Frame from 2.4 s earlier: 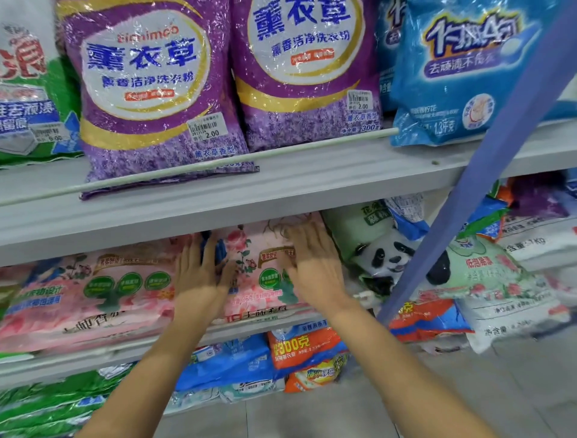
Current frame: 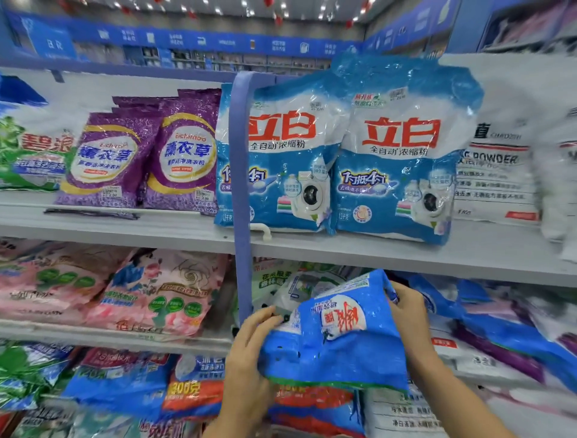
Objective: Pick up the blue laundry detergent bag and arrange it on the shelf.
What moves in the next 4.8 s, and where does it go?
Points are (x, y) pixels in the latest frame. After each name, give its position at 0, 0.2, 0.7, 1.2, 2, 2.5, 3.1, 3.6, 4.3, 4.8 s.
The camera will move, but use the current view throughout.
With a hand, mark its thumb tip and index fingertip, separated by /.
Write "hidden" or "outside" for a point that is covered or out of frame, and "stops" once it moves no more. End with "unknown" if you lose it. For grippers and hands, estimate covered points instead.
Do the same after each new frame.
blue Diao detergent bag: (334, 334) (328, 314) (320, 284) (308, 232) (144, 189) outside outside outside outside outside
left hand: (286, 351)/(287, 321) (274, 282)/(274, 288) (291, 180)/(290, 167) (263, 125)/(259, 154) outside/(103, 200) outside outside outside outside outside
right hand: (371, 288)/(381, 306) (368, 292)/(369, 306) (382, 223)/(383, 231) (370, 117)/(358, 135) (116, 23)/(121, 73) outside outside outside outside outside

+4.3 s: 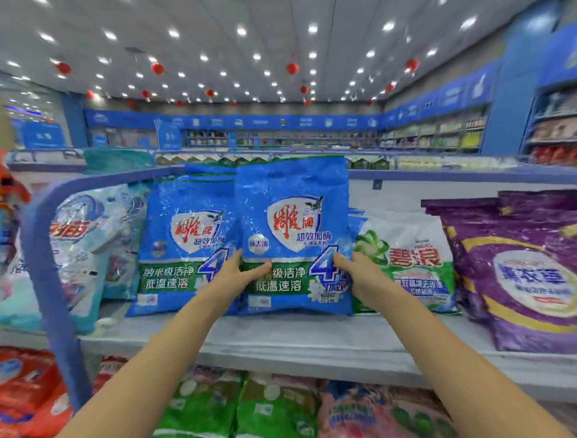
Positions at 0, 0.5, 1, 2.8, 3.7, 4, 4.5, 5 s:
left hand: (271, 264)/(259, 250) (265, 269)/(252, 248) (258, 256)/(240, 229) outside outside outside outside outside
right hand: (329, 255)/(322, 258) (326, 263)/(321, 263) (342, 259)/(350, 241) unknown

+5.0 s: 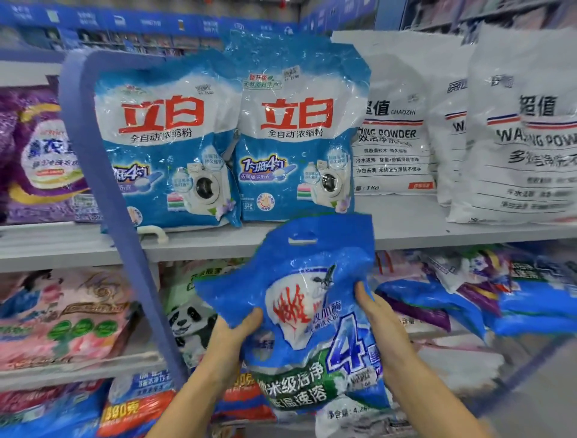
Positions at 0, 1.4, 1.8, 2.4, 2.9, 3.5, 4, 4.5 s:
blue Diao detergent bag: (302, 316) (265, 200) (244, 211) outside hidden hidden outside outside
left hand: (272, 319)/(265, 295) (253, 322)/(246, 282) (204, 318)/(208, 274) outside unknown
right hand: (354, 287)/(335, 280) (303, 82)/(291, 83) (300, 105)/(288, 100) (20, 93)/(12, 97) outside outside outside outside

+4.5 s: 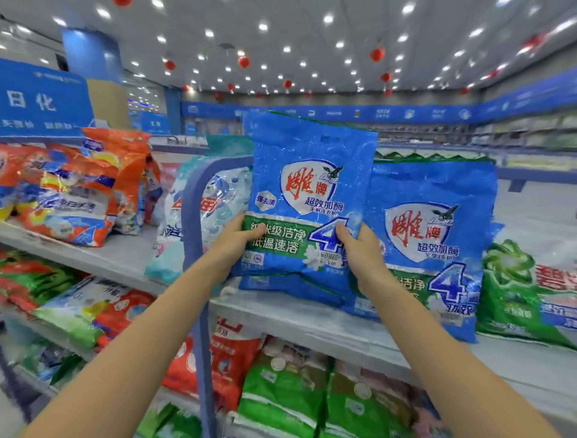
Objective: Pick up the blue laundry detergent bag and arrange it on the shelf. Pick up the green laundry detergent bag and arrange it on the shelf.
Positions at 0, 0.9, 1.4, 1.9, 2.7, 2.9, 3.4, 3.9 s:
blue Diao detergent bag: (305, 200) (297, 231) (290, 233) stops
left hand: (265, 228)/(267, 218) (251, 225)/(261, 233) (257, 262)/(240, 235) outside unknown
right hand: (337, 221)/(331, 226) (333, 240)/(328, 248) (453, 299)/(446, 280) unknown

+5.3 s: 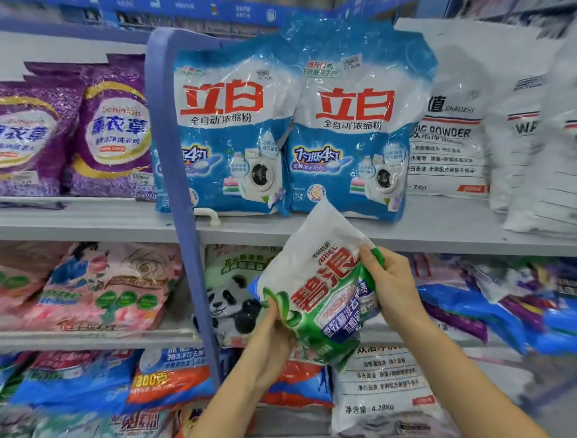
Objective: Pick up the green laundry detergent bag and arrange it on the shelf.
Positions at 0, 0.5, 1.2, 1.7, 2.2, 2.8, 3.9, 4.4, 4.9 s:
green and white Ariel detergent bag: (323, 284) (307, 262) (227, 239) (59, 214) outside outside outside stops
left hand: (279, 296)/(297, 290) (254, 228)/(258, 247) (113, 178)/(138, 158) outside/(5, 217) outside outside outside (8, 291)/(16, 285) (180, 337)/(186, 335)
right hand: (356, 246)/(346, 265) (370, 255)/(364, 279) (281, 175)/(287, 170) (49, 92)/(47, 103) outside/(2, 108) outside outside (208, 420)/(172, 411) outside

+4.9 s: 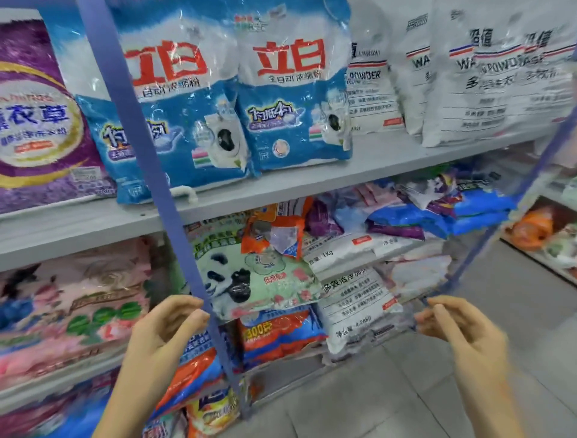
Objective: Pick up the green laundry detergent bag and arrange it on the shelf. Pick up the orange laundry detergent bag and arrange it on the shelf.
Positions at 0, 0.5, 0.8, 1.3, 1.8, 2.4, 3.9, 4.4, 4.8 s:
orange Tide detergent bag: (278, 230) (278, 230) (278, 230) (268, 232) (298, 237) (301, 236) outside hidden hidden
left hand: (203, 312)/(208, 309) (229, 270)/(229, 269) (251, 277)/(251, 276) (262, 280)/(265, 276) (288, 294)/(283, 297) (307, 258)/(274, 256) unknown
right hand: (433, 306)/(426, 304) (367, 235)/(363, 236) (311, 241)/(306, 230) (282, 231)/(270, 222) (314, 209)/(313, 233) (347, 209)/(318, 219) outside unknown

